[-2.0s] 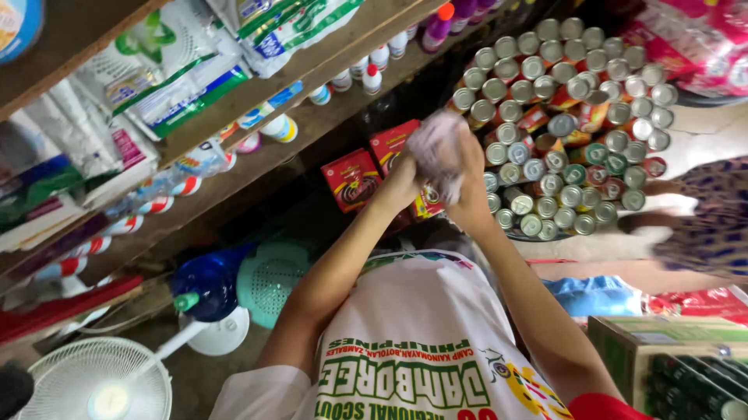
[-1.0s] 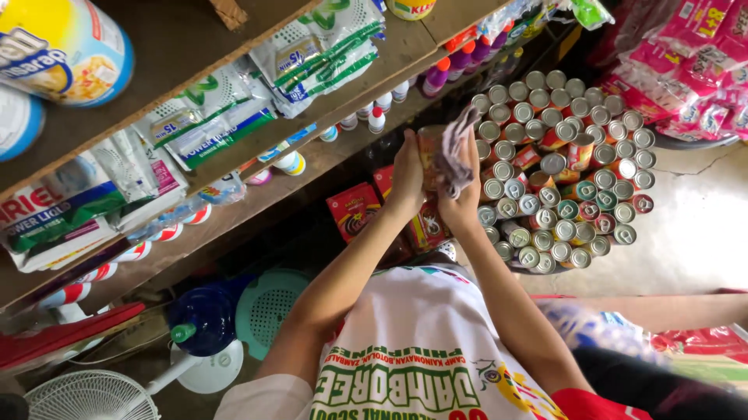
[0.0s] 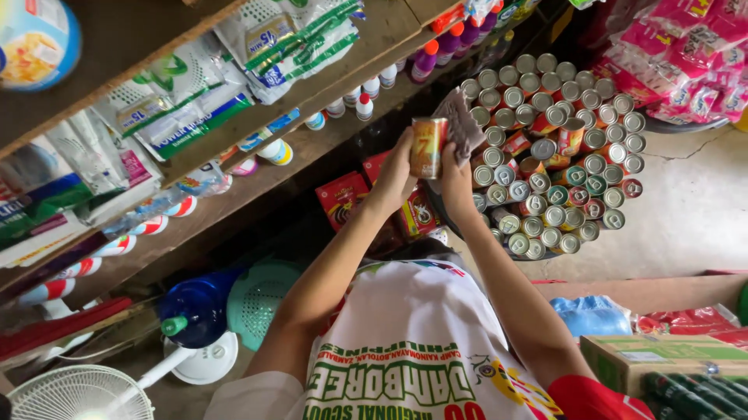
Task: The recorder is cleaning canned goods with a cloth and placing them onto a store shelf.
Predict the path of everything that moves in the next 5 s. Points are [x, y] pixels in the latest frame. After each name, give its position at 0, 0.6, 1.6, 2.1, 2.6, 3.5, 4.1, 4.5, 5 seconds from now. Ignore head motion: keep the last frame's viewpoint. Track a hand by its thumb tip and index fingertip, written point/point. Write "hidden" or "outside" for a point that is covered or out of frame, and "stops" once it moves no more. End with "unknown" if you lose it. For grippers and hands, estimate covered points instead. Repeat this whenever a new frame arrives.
pale lilac cleaning cloth: [460, 126] [457, 133] [448, 122] [429, 152] [451, 153] [466, 112] [431, 190] [413, 201] [404, 209]
orange Lucky 7 can: [427, 148] [425, 149] [429, 151] [398, 130] [417, 134] [437, 148] [389, 101] outside outside
left hand: [411, 131]/[432, 130] [444, 168]/[430, 132] [442, 172]/[435, 132] [385, 123]/[412, 118] [405, 127]/[429, 125] [418, 136]/[435, 123] [392, 117]/[365, 66] outside outside
right hand: [453, 147]/[443, 142] [458, 148]/[452, 123] [451, 131]/[445, 110] [437, 178]/[427, 139] [462, 175]/[448, 139] [456, 138]/[463, 104] [459, 177]/[445, 160] [437, 185]/[423, 172] [431, 188]/[418, 175]

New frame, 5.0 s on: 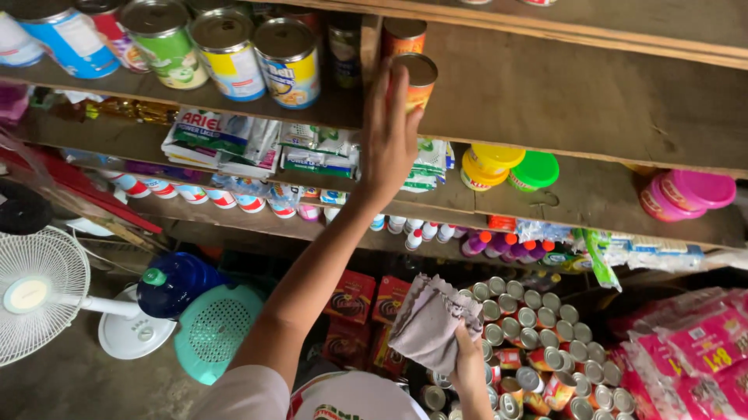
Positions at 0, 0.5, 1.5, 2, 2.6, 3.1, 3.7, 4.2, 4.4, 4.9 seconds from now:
pale lilac cleaning cloth: [430, 323] [435, 327] [435, 328] [474, 335] [494, 395] outside outside outside outside outside
orange Lucky 7 can: [410, 84] [393, 82] [410, 73] [450, 86] hidden hidden hidden hidden hidden hidden
left hand: [420, 109]/[401, 67] [406, 111]/[370, 94] [422, 105]/[415, 63] [469, 182]/[466, 154] [514, 370]/[504, 364] outside/[517, 407] outside [527, 368]/[525, 357] [550, 364]/[541, 339] [553, 350]/[551, 327]
right hand: [462, 321]/[456, 304] [464, 324]/[457, 311] [464, 324]/[458, 309] [507, 339]/[486, 318] [525, 407]/[515, 390] outside outside outside outside outside

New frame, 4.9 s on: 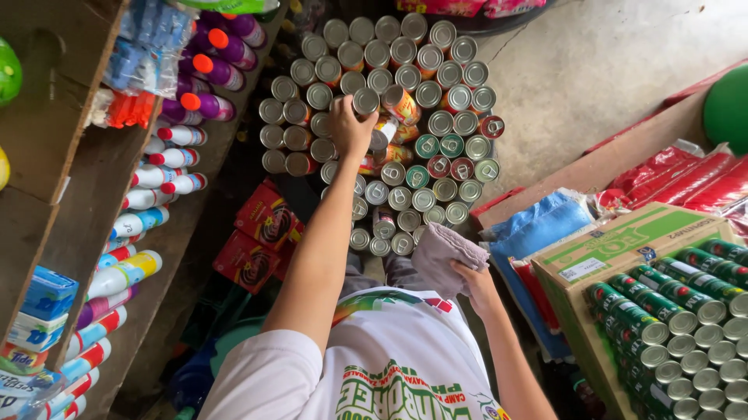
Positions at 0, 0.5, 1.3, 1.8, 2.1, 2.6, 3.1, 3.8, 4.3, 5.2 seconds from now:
pale lilac cleaning cloth: [446, 258] [437, 183] [149, 250] [118, 291] [146, 336] [154, 312] [151, 286] [137, 314] [156, 323] [122, 293]
orange Lucky 7 can: [366, 105] [351, 151] [208, 241] [172, 267] [125, 284] [170, 272] [162, 270] [146, 278] [132, 278] [131, 307]
left hand: [376, 107]/[351, 95] [330, 140]/[346, 134] [163, 240]/[176, 209] [133, 267]/[141, 251] [92, 304]/[110, 263] [150, 272]/[136, 245] [135, 275]/[149, 248] [121, 292]/[134, 257] [125, 296]/[139, 266] [170, 306]/[103, 297]
right hand: [453, 263]/[454, 248] [439, 202]/[442, 177] [173, 282]/[121, 241] [147, 311]/[82, 287] [187, 344]/[121, 354] [192, 332]/[132, 290] [166, 317]/[126, 254] [170, 343]/[128, 278] [204, 342]/[142, 334] [156, 307]/[97, 293]

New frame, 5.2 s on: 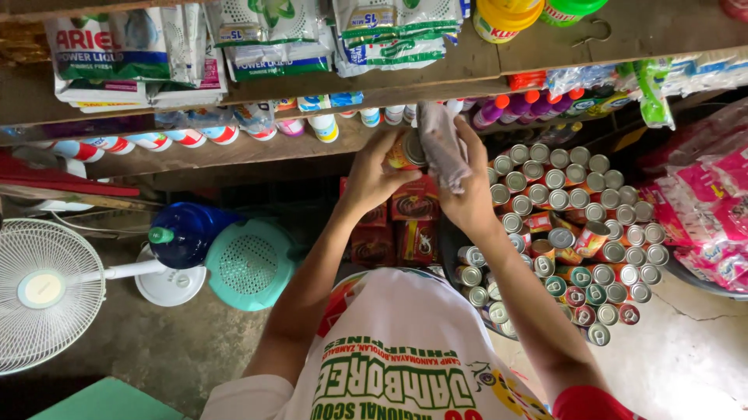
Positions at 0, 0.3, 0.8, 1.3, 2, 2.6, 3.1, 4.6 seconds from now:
pale lilac cleaning cloth: [443, 145] [439, 144] [447, 139] [429, 171] [434, 162] [437, 175] [466, 166] [446, 168]
orange Lucky 7 can: [407, 152] [409, 155] [416, 161] [394, 139] [401, 132] [405, 130] [403, 141] [410, 161]
left hand: [422, 177]/[411, 131] [420, 171]/[412, 130] [424, 183]/[417, 133] [377, 135]/[409, 123] [380, 128]/[418, 119] [380, 127]/[415, 117] [398, 138]/[412, 118] [394, 137]/[428, 130]
right hand: [431, 170]/[441, 130] [438, 178]/[426, 142] [446, 153]/[448, 126] [426, 200]/[421, 173] [433, 189]/[427, 151] [433, 197]/[427, 165] [461, 186]/[463, 159] [424, 203]/[445, 153]

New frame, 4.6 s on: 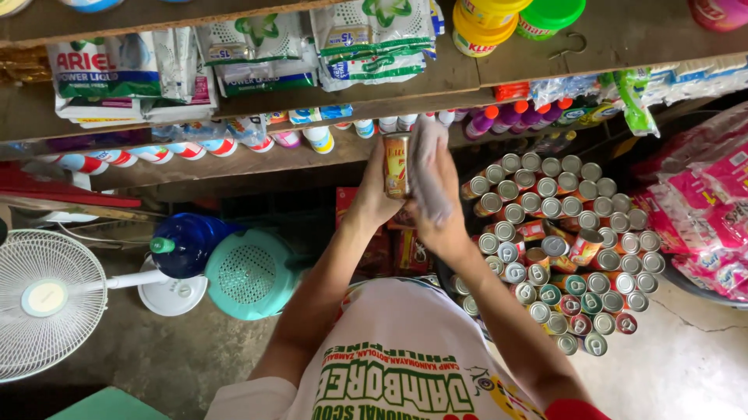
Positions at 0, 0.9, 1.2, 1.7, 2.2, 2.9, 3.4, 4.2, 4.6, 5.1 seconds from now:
pale lilac cleaning cloth: [429, 169] [420, 150] [425, 180] [443, 140] [429, 188] [436, 174] [472, 195] [522, 278] [505, 294] [505, 294]
orange Lucky 7 can: [397, 165] [397, 181] [396, 160] [406, 169] [401, 150] [422, 192] [442, 194] [489, 238] [458, 227] outside
left hand: [381, 141]/[415, 135] [401, 160]/[418, 146] [373, 142]/[413, 136] [397, 151]/[417, 139] [410, 162]/[392, 128] [438, 211]/[429, 172] [456, 217]/[444, 175] [498, 247]/[491, 220] [450, 219]/[452, 202] [344, 213]/[354, 202]
right hand: [408, 203]/[428, 155] [399, 186]/[414, 144] [403, 206]/[421, 167] [425, 168]/[431, 143] [446, 179]/[426, 161] [425, 195]/[432, 161] [482, 188]/[468, 180] [486, 292]/[503, 276] [456, 237]/[462, 220] [429, 37]/outside

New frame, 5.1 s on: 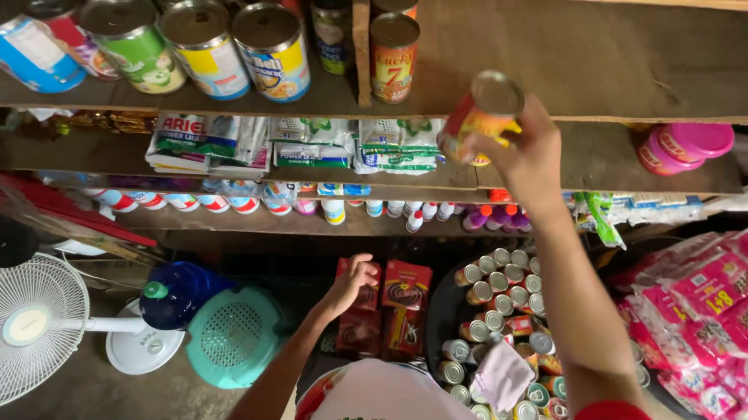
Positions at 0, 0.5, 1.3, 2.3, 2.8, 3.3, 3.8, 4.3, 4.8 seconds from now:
pale lilac cleaning cloth: [503, 375] [503, 375] [503, 375] [503, 375] [503, 375] [503, 375] [503, 375] [497, 339] [495, 339]
orange Lucky 7 can: [483, 117] [450, 39] [432, 1] [417, 2] outside hidden hidden hidden hidden
orange Lucky 7 can: [575, 330] [575, 330] [575, 330] [575, 330] [575, 330] [575, 330] [575, 330] [575, 330] [565, 315]
left hand: [362, 266]/[371, 259] [311, 285]/[312, 291] [290, 344]/[283, 349] [275, 335]/[269, 342] [266, 338]/[260, 346] [282, 327]/[275, 333] [345, 303]/[337, 304] [481, 296]/[478, 296] [558, 320]/[549, 299]
right hand: [468, 140]/[485, 106] [445, 55]/[460, 31] outside outside outside [451, 31]/[455, 32] [557, 252]/[571, 235] [458, 354]/[498, 333] [480, 349]/[502, 329]

